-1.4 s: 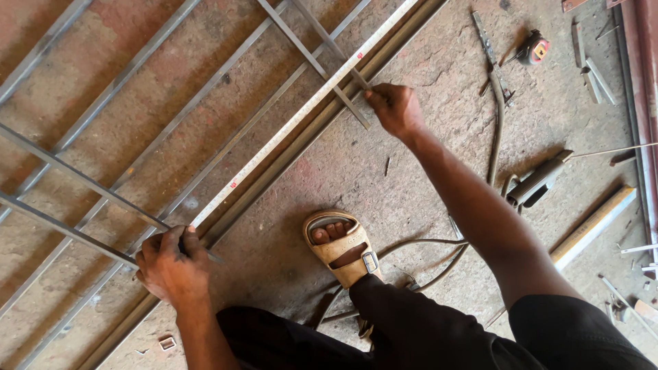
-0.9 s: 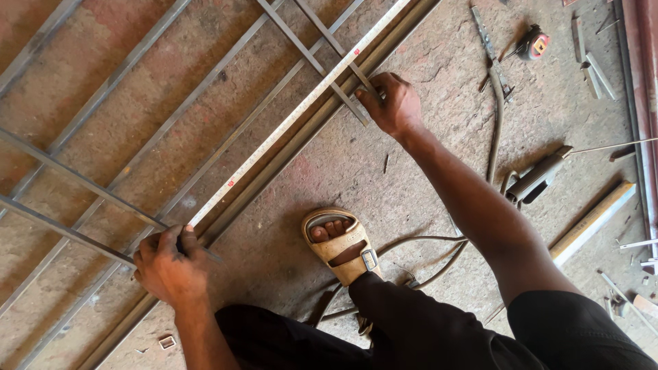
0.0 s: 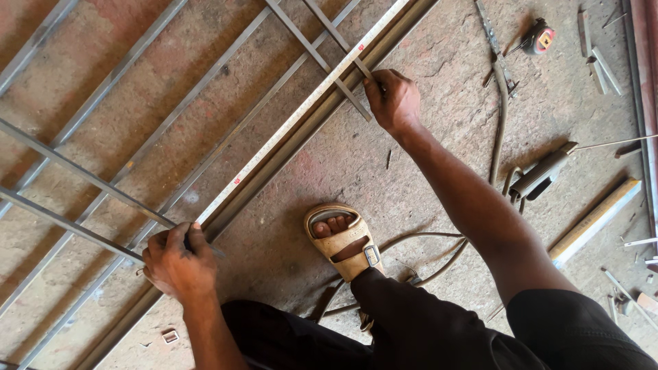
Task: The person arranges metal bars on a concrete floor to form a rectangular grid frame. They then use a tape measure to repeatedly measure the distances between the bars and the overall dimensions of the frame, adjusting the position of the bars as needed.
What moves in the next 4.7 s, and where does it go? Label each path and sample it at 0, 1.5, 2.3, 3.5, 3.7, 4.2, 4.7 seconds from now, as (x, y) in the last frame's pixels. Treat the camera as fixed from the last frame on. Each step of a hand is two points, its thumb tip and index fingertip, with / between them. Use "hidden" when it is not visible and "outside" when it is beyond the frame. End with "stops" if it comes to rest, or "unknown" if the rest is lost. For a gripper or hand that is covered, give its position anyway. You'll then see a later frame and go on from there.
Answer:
blue tape measure with white blade: (294, 116) (341, 140) (414, 63) (392, 71) (388, 74) stops
thin square metal bar: (337, 37) (350, 48) stops
thin square metal bar: (320, 60) (320, 60) (320, 60) (317, 74) (316, 74) stops
left hand: (198, 227)/(189, 223) (276, 211)/(267, 207) (341, 123)/(331, 121) (356, 116)/(357, 121) (353, 116)/(354, 122) (352, 116)/(355, 121) (349, 122)/(353, 128)
right hand: (370, 75)/(371, 80) (340, 132)/(330, 127) (442, 46)/(446, 50) (417, 55)/(414, 46) (414, 54)/(414, 50) (412, 49)/(411, 49) (409, 50)/(407, 49)

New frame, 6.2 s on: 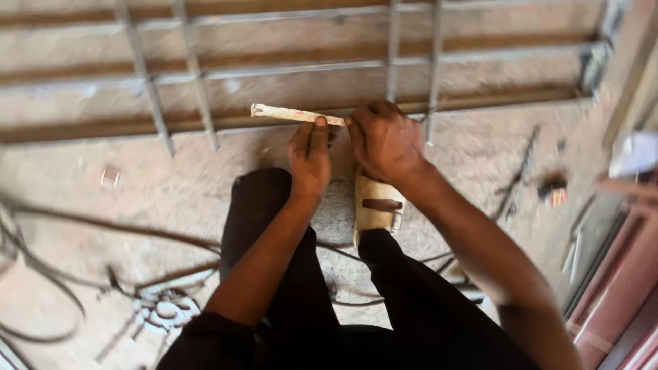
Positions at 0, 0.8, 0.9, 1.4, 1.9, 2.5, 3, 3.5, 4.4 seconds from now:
blue tape measure with white blade: (308, 117) (204, 122) (203, 121) (207, 115) (212, 115) (214, 115) (218, 117) (215, 119) (168, 128)
thin square metal bar: (146, 77) (146, 77) (125, 68) (125, 82) (117, 85) (109, 90) (101, 96) (89, 103) (15, 121)
left hand: (323, 125)/(332, 130) (159, 156)/(177, 161) (160, 157)/(169, 159) (167, 154)/(169, 154) (160, 152)/(171, 149) (162, 150)/(174, 147) (162, 150)/(172, 146) (158, 151)/(171, 147) (135, 173)/(161, 162)
right hand: (351, 125)/(360, 124) (307, 130)/(330, 128) (306, 129)/(330, 127) (311, 127)/(331, 124) (316, 132)/(340, 129) (314, 133)/(340, 128) (316, 134)/(340, 131) (313, 136)/(338, 133) (262, 157)/(277, 154)

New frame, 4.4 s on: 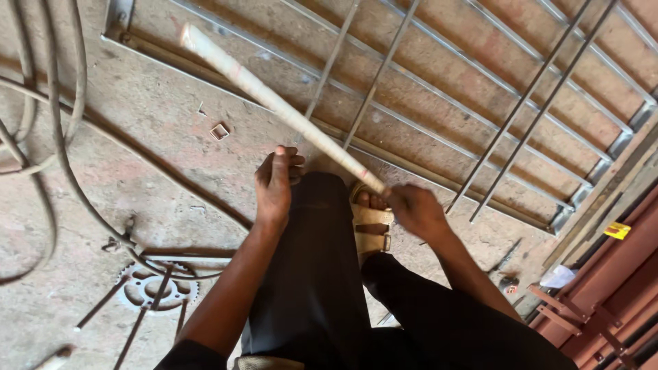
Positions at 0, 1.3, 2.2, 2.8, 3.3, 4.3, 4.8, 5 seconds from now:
blue tape measure with white blade: (303, 125) (365, 145) (358, 144) (313, 138) (310, 114) (306, 118) (305, 117) (368, 126)
thin square metal bar: (331, 62) (331, 62) (331, 62) (331, 62) (331, 62) (309, 75) (318, 74) (318, 74)
thin square metal bar: (380, 74) (368, 82) (368, 88) (376, 75) stops
left hand: (285, 151)/(298, 152) (338, 147)/(336, 147) (342, 150)/(336, 150) (302, 126)/(305, 137) (279, 130)/(288, 133) (292, 131)/(295, 133) (284, 128)/(286, 133) (292, 138)/(294, 138)
right hand: (392, 192)/(394, 194) (402, 160)/(413, 166) (396, 159)/(403, 163) (382, 173)/(388, 176) (403, 156)/(412, 161) (391, 160)/(401, 168) (396, 165)/(402, 171) (405, 172)/(408, 180)

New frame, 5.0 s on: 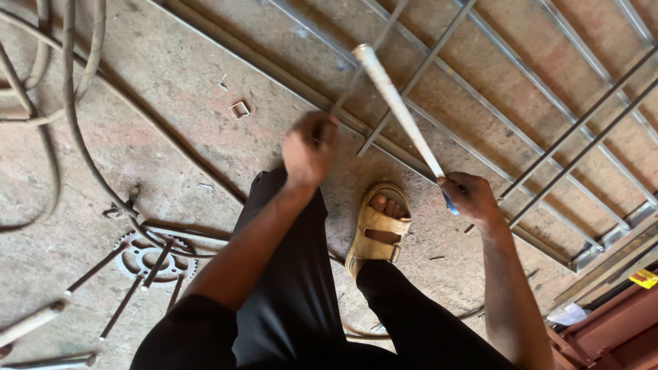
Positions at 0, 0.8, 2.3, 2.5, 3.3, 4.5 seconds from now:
blue tape measure with white blade: (409, 125) (461, 151) (325, 97) stops
thin square metal bar: (416, 77) (416, 77) (403, 86) (403, 88) (403, 90) (408, 86)
left hand: (331, 124)/(333, 124) (416, 140)/(413, 131) (293, 75)/(285, 71) (294, 78)/(288, 71) stops
right hand: (440, 180)/(440, 189) (439, 149)/(423, 147) (384, 122)/(380, 119) stops

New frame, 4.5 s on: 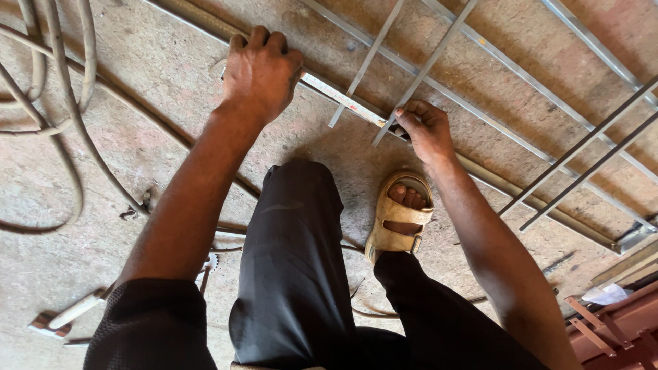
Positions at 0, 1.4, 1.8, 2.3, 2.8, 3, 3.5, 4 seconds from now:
blue tape measure with white blade: (334, 95) (443, 138) (442, 167) (472, 182) (482, 193) (472, 191) (453, 175) (447, 169)
thin square metal bar: (424, 72) (411, 94) stops
left hand: (301, 74)/(291, 64) (419, 158)/(421, 156) (437, 162)/(437, 162) (413, 147)/(409, 151) (428, 149)/(424, 157) (415, 144)/(416, 153) (370, 127)/(366, 133) (374, 134)/(378, 133)
right hand: (398, 112)/(397, 115) (453, 189)/(448, 159) (509, 227)/(509, 222) (565, 255)/(562, 259) (560, 244)/(556, 250) (557, 241)/(554, 246) (560, 237)/(556, 242) (556, 227)/(552, 230)

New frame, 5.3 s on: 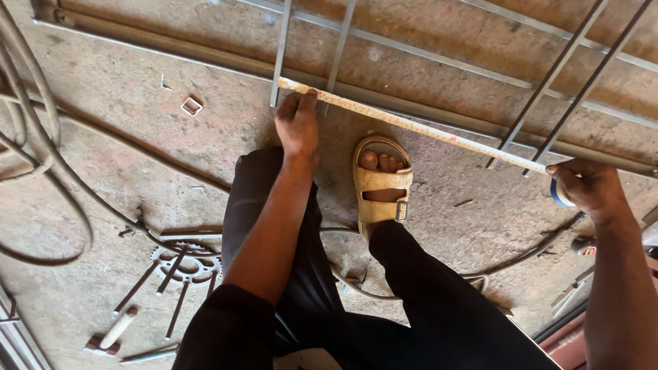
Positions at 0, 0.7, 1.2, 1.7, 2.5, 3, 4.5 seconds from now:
blue tape measure with white blade: (422, 129) (460, 130) (451, 123) (453, 119) (453, 121) (453, 122) (302, 66)
left hand: (312, 91)/(314, 104) (358, 104)/(361, 107) (339, 103)/(345, 102) (345, 99)/(346, 101) (350, 102)/(351, 101) (351, 101)/(349, 102) (210, 83)/(221, 92)
right hand: (559, 172)/(556, 176) (591, 167)/(594, 168) (580, 150)/(587, 148) (574, 141)/(576, 146) (575, 145)/(580, 150) (576, 146)/(581, 149) (423, 92)/(431, 96)

